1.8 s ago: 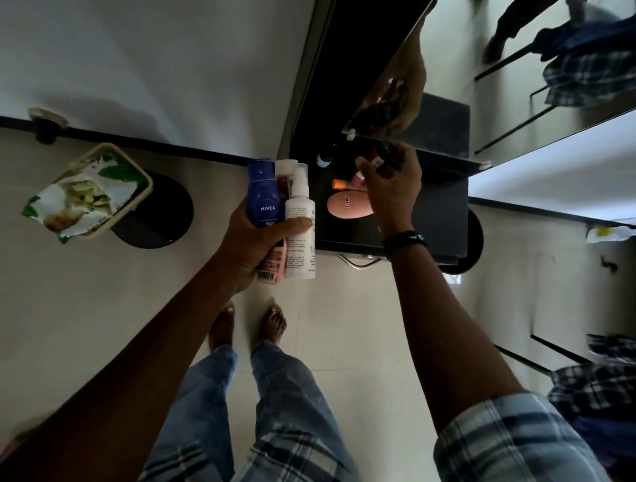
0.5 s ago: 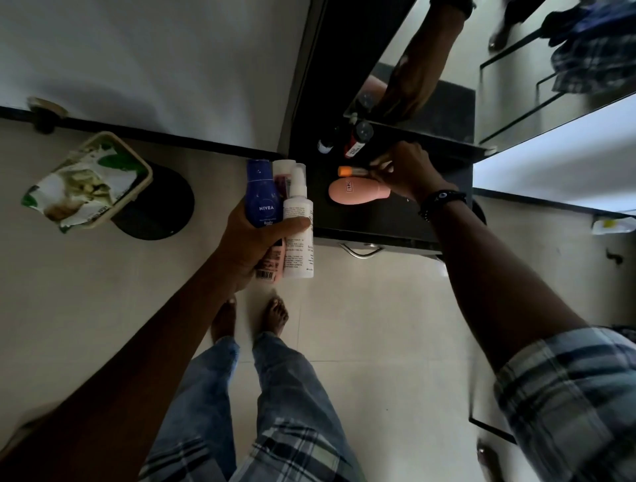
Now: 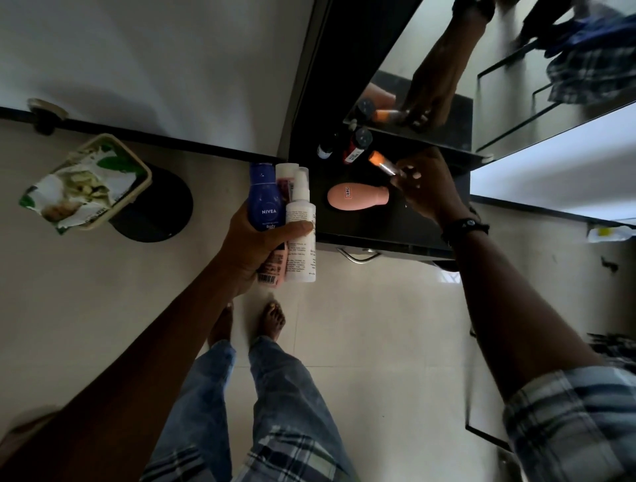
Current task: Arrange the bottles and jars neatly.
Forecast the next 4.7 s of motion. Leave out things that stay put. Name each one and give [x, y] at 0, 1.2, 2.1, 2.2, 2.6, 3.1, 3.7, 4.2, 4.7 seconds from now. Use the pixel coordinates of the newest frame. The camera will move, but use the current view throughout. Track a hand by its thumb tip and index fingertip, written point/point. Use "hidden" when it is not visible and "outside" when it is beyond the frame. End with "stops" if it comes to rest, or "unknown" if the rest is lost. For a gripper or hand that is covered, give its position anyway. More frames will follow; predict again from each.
small orange-capped tube: [384, 164] [386, 165] [393, 155] [385, 155] [375, 146] stops
rounded pink lotion bottle: [358, 196] [358, 196] [358, 196] [358, 196] [358, 196] [358, 196] [404, 187] [402, 165] [408, 168]
white spray bottle: [301, 229] [316, 230] [323, 239] [323, 237] [321, 239] [320, 238] [323, 237] [325, 236] [333, 235]
blue Nivea bottle: [265, 205] [283, 205] [291, 212] [291, 210] [289, 214] [288, 211] [293, 210] [295, 209] [303, 206]
pink tube with white cap: [284, 187] [304, 188] [313, 197] [313, 194] [311, 197] [309, 196] [315, 195] [317, 194] [325, 191]
small peach bottle with barcode: [273, 264] [287, 264] [293, 271] [294, 269] [291, 271] [289, 269] [293, 267] [294, 267] [301, 266]
left hand: [304, 230]/[289, 201] [320, 233]/[302, 205] [328, 241]/[309, 211] [327, 239]/[308, 210] [325, 242]/[306, 213] [324, 240]/[306, 212] [329, 240]/[310, 209] [329, 238]/[311, 207] [342, 237]/[318, 203]
right hand: [395, 180]/[396, 171] [374, 217]/[377, 181] [380, 163]/[387, 163] [373, 162]/[380, 159] [370, 155]/[373, 154] [373, 178]/[376, 157] [415, 202]/[414, 178] [411, 183]/[415, 165] [345, 231]/[329, 230]

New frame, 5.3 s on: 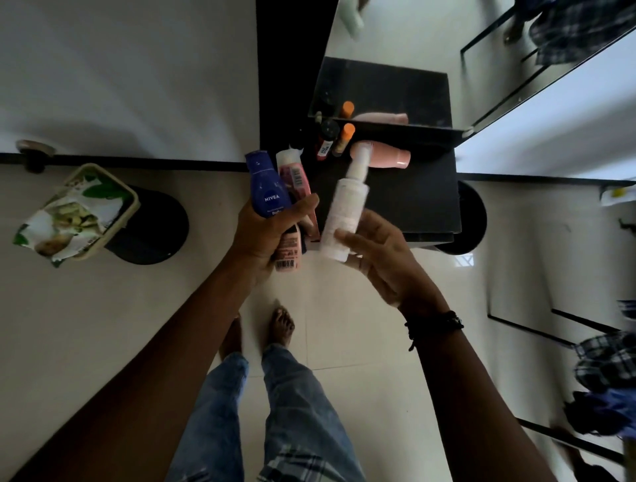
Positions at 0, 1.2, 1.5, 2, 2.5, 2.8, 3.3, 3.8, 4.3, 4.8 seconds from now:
white spray bottle: [347, 207] [374, 155] stops
blue Nivea bottle: [269, 194] [277, 202] [268, 196] [257, 189] [264, 182] [268, 175] [256, 173] [255, 177] [254, 179] [266, 182]
pink tube with white cap: [298, 189] [306, 196] [313, 188] [289, 186] [294, 182] stops
small peach bottle with barcode: [288, 250] [280, 261] [275, 253] [276, 234] [283, 228] [286, 226] [276, 224] [277, 230] [283, 232] [311, 222]
nail polish bottle with pale cap: hidden hidden [308, 227] [313, 213] [317, 199] [319, 192] [319, 190] [323, 162] [319, 159] [319, 159]
left hand: [319, 210]/[299, 199] [309, 231]/[302, 215] [301, 224]/[294, 210] [292, 206]/[289, 203] [296, 196]/[291, 193] [299, 194]/[291, 190] [288, 189]/[284, 182] [295, 196]/[287, 187] [291, 193]/[277, 184] [300, 178]/[280, 185]
right hand: [339, 236]/[336, 213] [309, 228]/[297, 227] [314, 222]/[306, 217] [295, 217]/[310, 200] [301, 220]/[300, 211] [326, 200]/[323, 205] [318, 205]/[312, 203] [324, 162]/[324, 158] [297, 200]/[297, 195] [307, 235]/[311, 222]

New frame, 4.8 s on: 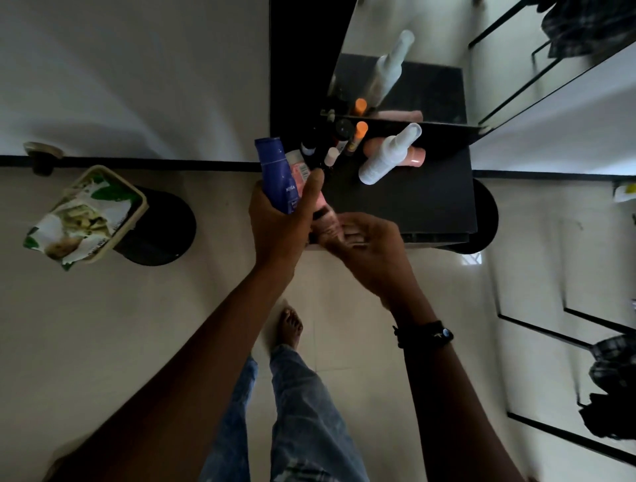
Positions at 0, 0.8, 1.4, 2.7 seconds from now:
blue Nivea bottle: [279, 183] [277, 188] [331, 198] [417, 157]
small peach bottle with barcode: [327, 225] [354, 164] stops
left hand: [315, 179]/[293, 186] [297, 204]/[284, 179] [330, 223]/[339, 190] [323, 204]/[285, 178]
right hand: [321, 238]/[325, 224] [344, 173]/[352, 174] [327, 242]/[332, 213] [397, 184]/[410, 169]

